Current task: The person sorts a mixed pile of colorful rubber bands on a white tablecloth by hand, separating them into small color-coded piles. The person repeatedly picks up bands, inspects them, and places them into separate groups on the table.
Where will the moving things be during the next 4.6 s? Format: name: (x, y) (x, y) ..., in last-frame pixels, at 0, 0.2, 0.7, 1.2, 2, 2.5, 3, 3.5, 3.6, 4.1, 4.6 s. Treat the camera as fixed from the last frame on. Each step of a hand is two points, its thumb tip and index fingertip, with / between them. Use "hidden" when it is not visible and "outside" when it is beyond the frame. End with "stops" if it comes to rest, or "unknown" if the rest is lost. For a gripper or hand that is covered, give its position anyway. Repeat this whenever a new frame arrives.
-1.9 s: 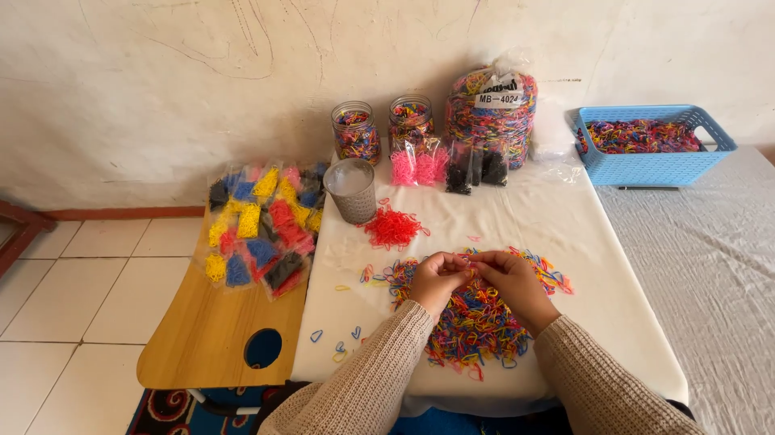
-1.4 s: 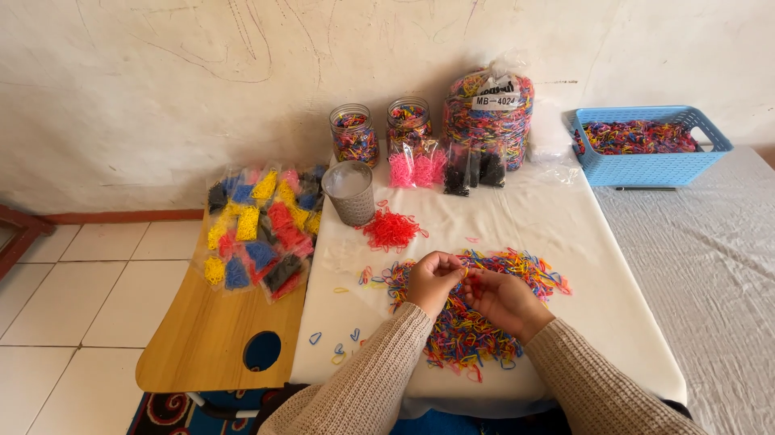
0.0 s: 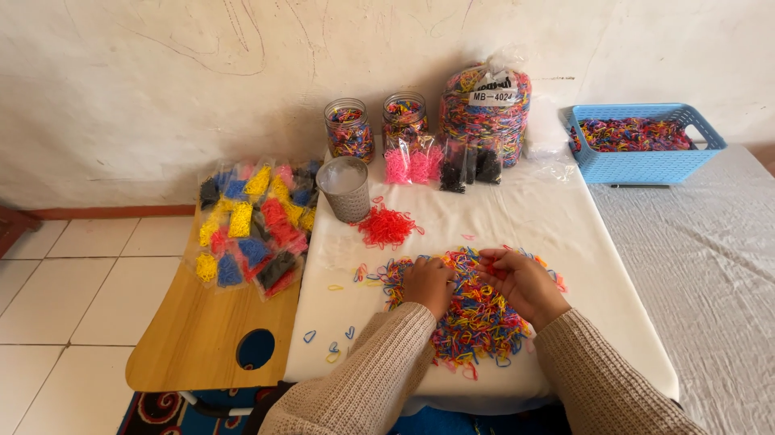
small bunch of red rubber bands: (495, 271) (493, 274) (490, 274) (487, 274) (484, 276) (481, 275) (473, 300) (475, 296) (489, 287) (527, 272) (519, 270)
left hand: (454, 286)/(454, 281) (460, 277)/(459, 272) (465, 269)/(467, 264) (462, 264)/(464, 255) (465, 268)/(465, 257) (461, 265)/(465, 253) (455, 258)/(453, 249) (444, 261)/(449, 247) (441, 272)/(452, 257) (471, 295)/(468, 286) (488, 284)/(498, 280)
right hand: (496, 262)/(483, 253) (488, 258)/(478, 258) (464, 268)/(462, 268) (483, 258)/(476, 257) (483, 264)/(471, 262) (477, 257)/(474, 259) (465, 290)/(460, 284) (468, 275)/(459, 281) (485, 265)/(476, 271) (529, 253)/(534, 264) (516, 258)/(506, 251)

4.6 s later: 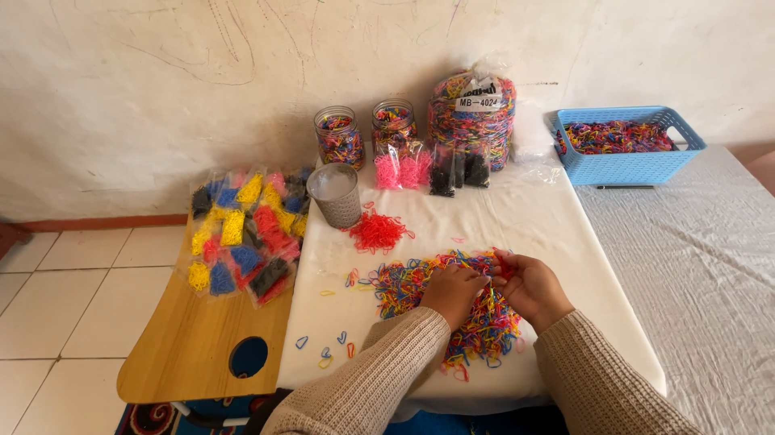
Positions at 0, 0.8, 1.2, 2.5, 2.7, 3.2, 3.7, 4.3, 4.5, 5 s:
pile of multicolored rubber bands: (466, 312) (444, 306) (444, 306) (444, 306) (444, 306) (464, 305) (462, 298) (468, 305) (460, 304) (443, 309)
small bunch of red rubber bands: (507, 272) (479, 287) (463, 294) (361, 232) hidden hidden hidden hidden hidden hidden
left hand: (477, 286)/(487, 282) (468, 277)/(468, 273) (457, 333)/(444, 286) (421, 329)/(419, 307) (431, 316)/(432, 310) (427, 316)/(431, 300) (441, 319)/(444, 311) (428, 305)/(422, 278) (391, 302)/(382, 270) (374, 309)/(370, 289)
right hand: (503, 259)/(494, 253) (481, 259)/(466, 276) (458, 278)/(459, 282) (369, 222)/(358, 225) (383, 211)/(367, 211) (510, 290)/(507, 283) (470, 311)/(463, 291) (544, 272)/(545, 264) (538, 266)/(548, 262) (464, 298)/(465, 281)

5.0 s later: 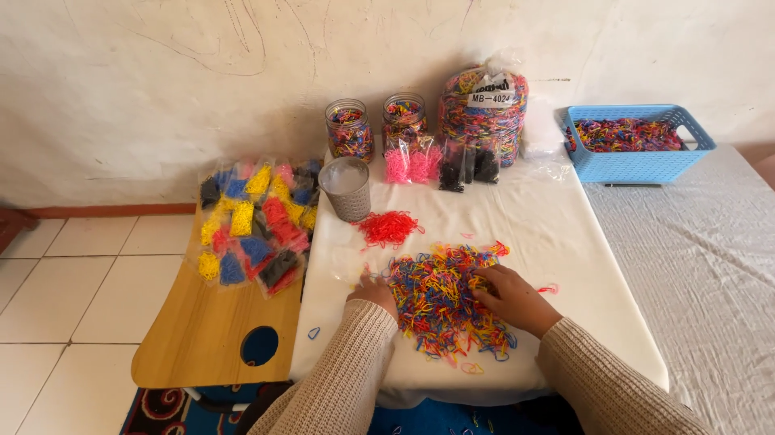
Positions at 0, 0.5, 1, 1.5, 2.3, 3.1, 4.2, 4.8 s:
pile of multicolored rubber bands: (451, 300) (449, 298) (449, 298) (453, 298) (457, 291) (464, 284) stops
left hand: (383, 298)/(379, 279) (360, 294)/(356, 285) (367, 287)/(360, 269) (390, 292)/(393, 288) (421, 288)/(423, 277) (423, 313)/(426, 309) (463, 297)/(457, 285) (449, 288)/(451, 278)
right hand: (472, 290)/(473, 273) (490, 284)/(485, 265) (497, 279)/(489, 272) (493, 281)/(488, 276) (454, 308)/(447, 303) (435, 316)/(430, 313) (470, 281)/(461, 285) (472, 287)/(459, 282)

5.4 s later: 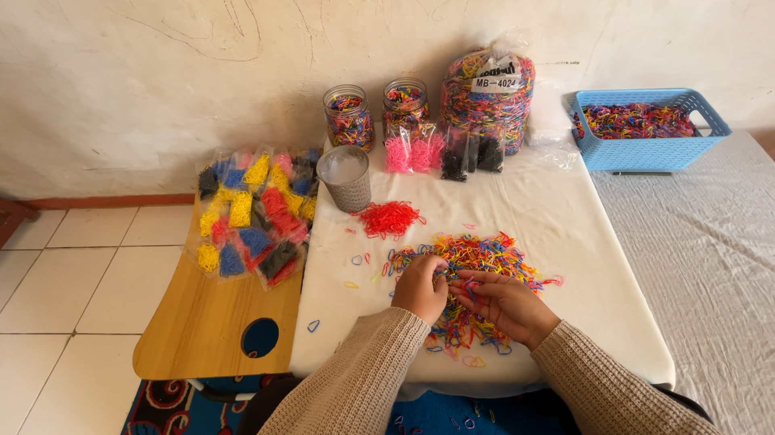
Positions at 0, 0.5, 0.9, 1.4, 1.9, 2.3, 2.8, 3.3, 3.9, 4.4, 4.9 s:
left hand: (443, 279)/(447, 268) (464, 291)/(463, 277) (461, 284)/(462, 280) (463, 286)/(464, 279) (463, 283)/(463, 283) (467, 286)/(467, 281) (465, 285)/(466, 285) (466, 297)/(461, 289) stops
right hand: (474, 291)/(458, 273) (477, 277)/(463, 274) (482, 277)/(464, 275) (479, 291)/(459, 272) (483, 279)/(470, 274) (482, 279)/(468, 274) (488, 264)/(468, 275) (490, 265)/(464, 273) (491, 267)/(474, 275) (477, 274)/(462, 273) (471, 286)/(471, 272)

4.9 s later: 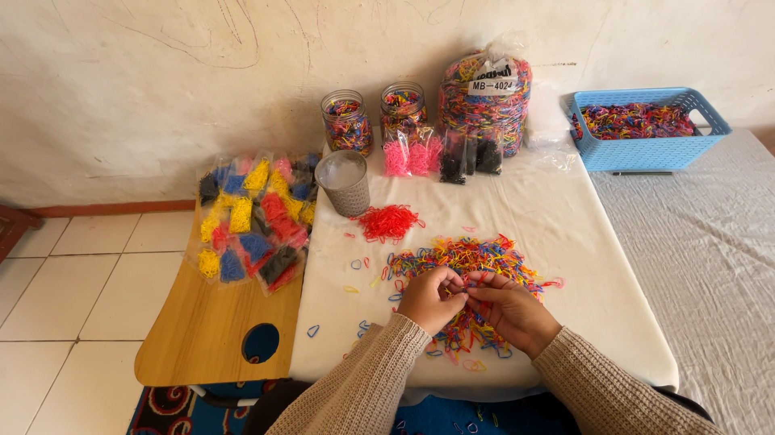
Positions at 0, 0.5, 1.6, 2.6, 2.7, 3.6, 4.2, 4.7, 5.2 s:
small bunch of red rubber bands: (481, 303) (480, 301) (477, 299) (499, 277) (500, 275) (482, 282) (483, 283) (476, 294) (480, 294)
left hand: (463, 298)/(462, 289) (460, 285)/(462, 279) (457, 277)/(458, 273) (446, 292)/(446, 293) (453, 291)/(449, 293) (471, 289)/(471, 277) (470, 284)/(473, 280) (463, 282)/(460, 275) (462, 276)/(461, 272)
right hand: (469, 289)/(469, 275) (470, 285)/(469, 275) (477, 278)/(471, 278) (505, 276)/(490, 253) (507, 281)/(491, 250) (485, 281)/(467, 263) (490, 273)/(472, 262) (482, 278)/(464, 270) (482, 279)/(464, 273)

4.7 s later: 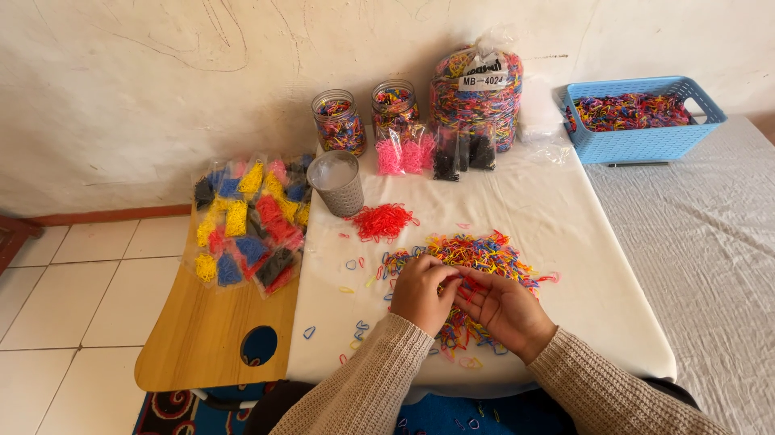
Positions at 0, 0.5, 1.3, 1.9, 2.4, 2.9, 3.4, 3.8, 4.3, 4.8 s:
small bunch of red rubber bands: (471, 291) (475, 291) (474, 289) (378, 216) hidden hidden hidden hidden hidden hidden
left hand: (457, 280)/(454, 273) (455, 274)/(454, 270) (431, 293)/(427, 294) (433, 344)/(433, 305) (440, 324)/(420, 313) (397, 240)/(389, 253) (393, 237)/(393, 236) (432, 296)/(429, 267) (454, 335)/(441, 304) (437, 291)/(440, 281)
right hand: (476, 276)/(458, 267) (476, 276)/(458, 271) (474, 277)/(462, 272) (382, 174)/(390, 179) (497, 284)/(492, 270) (465, 304)/(461, 295) (467, 299)/(462, 292) (505, 273)/(506, 262) (462, 313)/(452, 282) (503, 273)/(503, 255)

